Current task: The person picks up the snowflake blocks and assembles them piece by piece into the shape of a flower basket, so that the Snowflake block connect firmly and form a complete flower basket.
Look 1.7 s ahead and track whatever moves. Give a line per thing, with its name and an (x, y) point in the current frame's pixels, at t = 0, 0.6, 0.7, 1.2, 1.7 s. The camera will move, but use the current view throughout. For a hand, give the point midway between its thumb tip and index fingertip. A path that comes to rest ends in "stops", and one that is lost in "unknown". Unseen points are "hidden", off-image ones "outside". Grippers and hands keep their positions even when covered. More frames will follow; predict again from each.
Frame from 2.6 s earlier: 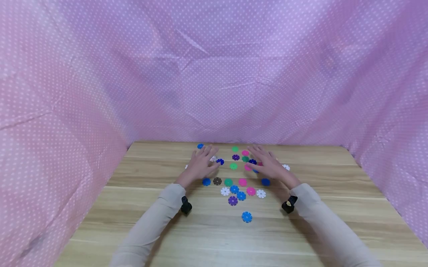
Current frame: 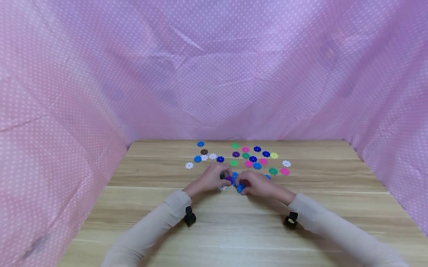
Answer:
purple snowflake block: (229, 180) (229, 157) (229, 155) (231, 154) (234, 159)
blue snowflake block: (241, 189) (239, 156) (237, 153) (235, 152) (236, 155)
left hand: (231, 183) (228, 155) (229, 152) (230, 151) (233, 157)
right hand: (237, 192) (236, 157) (236, 153) (236, 150) (237, 156)

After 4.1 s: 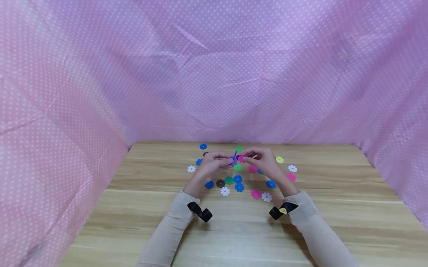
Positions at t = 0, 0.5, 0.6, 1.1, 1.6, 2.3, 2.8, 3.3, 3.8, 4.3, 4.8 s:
pink snowflake block: (242, 159) (241, 160) (241, 160) (242, 161) (235, 161) (229, 158) (225, 157) (228, 158) (230, 159) stops
blue snowflake block: (239, 188) (239, 188) (239, 188) (239, 188) (239, 188) (239, 188) (241, 187) (240, 163) (236, 161) stops
right hand: (241, 157) (239, 159) (239, 160) (239, 161) (237, 162) (236, 190) (241, 188) (239, 162) (236, 159) (234, 162) (234, 162)

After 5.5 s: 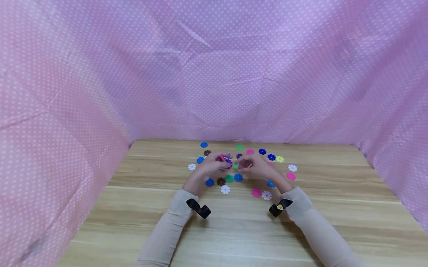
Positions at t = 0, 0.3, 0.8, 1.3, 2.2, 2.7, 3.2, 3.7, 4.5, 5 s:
blue snowflake block: (238, 177) (238, 177) (240, 179) (239, 165) (235, 159) (235, 159) (235, 158) (230, 156) (223, 151) (222, 151)
left hand: (230, 161) (229, 161) (226, 160) (227, 160) (230, 162) (234, 163) (233, 161) (227, 159) (224, 155) (224, 153)
right hand: (236, 169) (236, 178) (238, 181) (238, 165) (233, 159) (234, 159) (233, 159) (231, 155) (227, 181) (234, 181)

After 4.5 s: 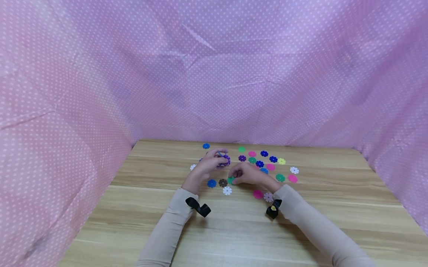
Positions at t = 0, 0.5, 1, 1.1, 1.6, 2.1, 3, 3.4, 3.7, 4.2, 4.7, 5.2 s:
purple snowflake block: (227, 160) (227, 160) (228, 161) (228, 161) (232, 164) (235, 166) (235, 163) (227, 158) (225, 157) (225, 155) (225, 157) (231, 161)
blue snowflake block: (226, 153) (225, 152) (227, 153) (228, 154) (231, 157) (234, 159) hidden hidden hidden hidden hidden hidden
green snowflake block: (231, 179) (238, 182) (240, 165) (240, 165) (238, 160) (239, 162) (238, 158) (226, 152) (225, 151) (224, 149) (224, 150) hidden
white snowflake block: (227, 191) (227, 191) (227, 191) (227, 191) (227, 191) (227, 191) (227, 191) (227, 191) (228, 193) (233, 193) (241, 179) (242, 161)
left hand: (226, 156) (227, 155) (229, 156) (229, 156) (233, 159) (236, 161) (235, 161) (225, 155) (224, 152) (225, 152) (226, 153) (232, 158)
right hand: (229, 182) (236, 182) (239, 164) (240, 162) (238, 159) (239, 161) (238, 158) (231, 183) (227, 195) (230, 194) (239, 177) (242, 160)

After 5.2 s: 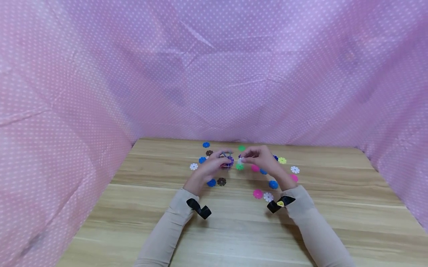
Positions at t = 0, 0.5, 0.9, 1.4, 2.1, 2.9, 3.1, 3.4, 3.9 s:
white snowflake block: (241, 159) (240, 161) (240, 162) (240, 160) (225, 149) (224, 150) (224, 151) (225, 152) (227, 153)
brown snowflake block: (221, 182) (221, 182) (221, 182) (221, 182) (221, 182) (227, 185) (230, 185) (236, 188) (238, 170)
left hand: (231, 157) (234, 161) (236, 163) (236, 161) (221, 153) (222, 154) (222, 153) (223, 154) (226, 156)
right hand: (241, 160) (240, 161) (240, 162) (238, 160) (225, 174) (224, 189) (228, 189) (234, 187) (238, 170)

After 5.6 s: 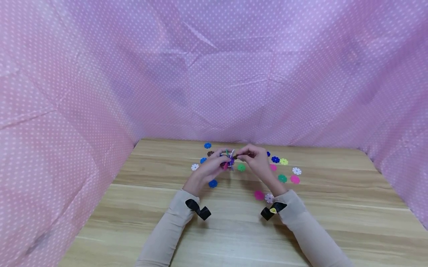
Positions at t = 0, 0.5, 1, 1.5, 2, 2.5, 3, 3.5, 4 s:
purple snowflake block: (231, 161) (231, 161) (232, 161) (231, 160) (214, 150) (210, 149) (211, 151) (220, 155) (227, 159)
pink snowflake block: (225, 166) (227, 165) (226, 167) (227, 166) (212, 156) (208, 155) (209, 156) (218, 161) (225, 164)
green snowflake block: (227, 153) (228, 152) (228, 152) (227, 152) (206, 143) (202, 142) (204, 144) hidden hidden
white snowflake block: (233, 153) (234, 153) (234, 153) (232, 152) (212, 141) (207, 140) (209, 143) (218, 148) (224, 152)
brown snowflake block: (236, 156) (237, 156) (238, 156) (236, 155) (216, 142) (213, 142) (214, 144) (223, 149) (229, 152)
blue snowflake block: (213, 183) (213, 183) (213, 183) (213, 183) (213, 183) (212, 182) (217, 188) (231, 175) (236, 158)
left hand: (231, 155) (232, 155) (233, 155) (231, 155) (211, 146) (206, 144) (208, 146) (218, 152) (225, 155)
right hand: (236, 155) (238, 155) (239, 155) (236, 154) (222, 172) (209, 184) (215, 189) (229, 175) (237, 158)

